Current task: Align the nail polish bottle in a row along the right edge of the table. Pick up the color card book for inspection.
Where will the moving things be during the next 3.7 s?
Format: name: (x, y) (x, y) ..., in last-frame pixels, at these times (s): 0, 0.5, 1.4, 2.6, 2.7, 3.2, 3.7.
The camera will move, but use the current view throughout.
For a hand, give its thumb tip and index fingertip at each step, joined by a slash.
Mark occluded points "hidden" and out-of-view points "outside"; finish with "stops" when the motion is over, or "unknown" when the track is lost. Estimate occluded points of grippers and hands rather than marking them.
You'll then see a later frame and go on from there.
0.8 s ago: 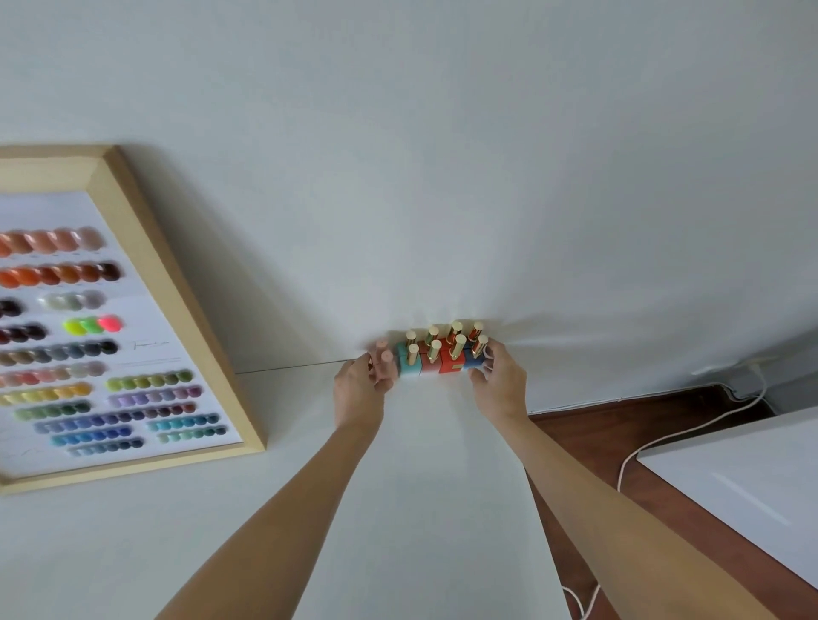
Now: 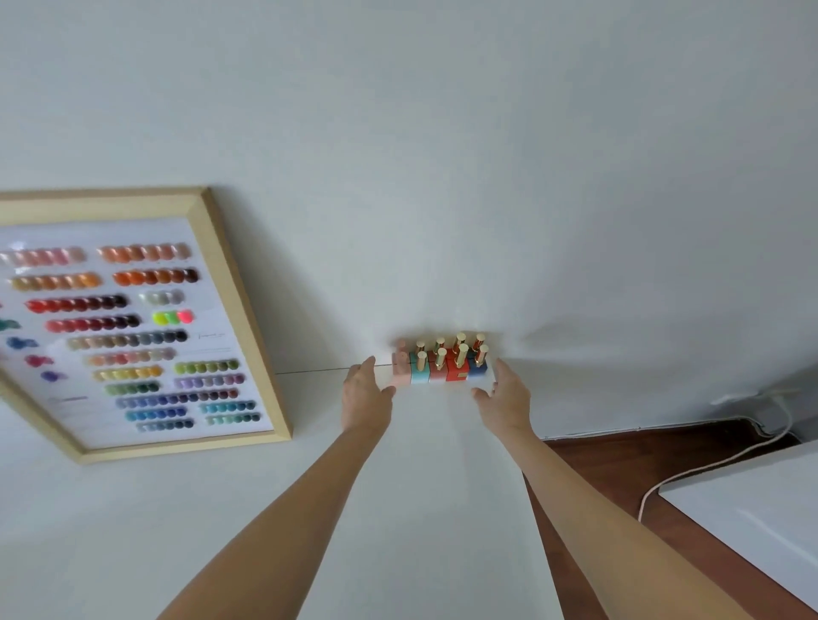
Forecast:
left hand: (388, 388)/(370, 359) (299, 443)/(278, 404) outside outside outside outside outside
right hand: (476, 390)/(492, 366) (413, 429)/(433, 390) outside outside outside outside outside

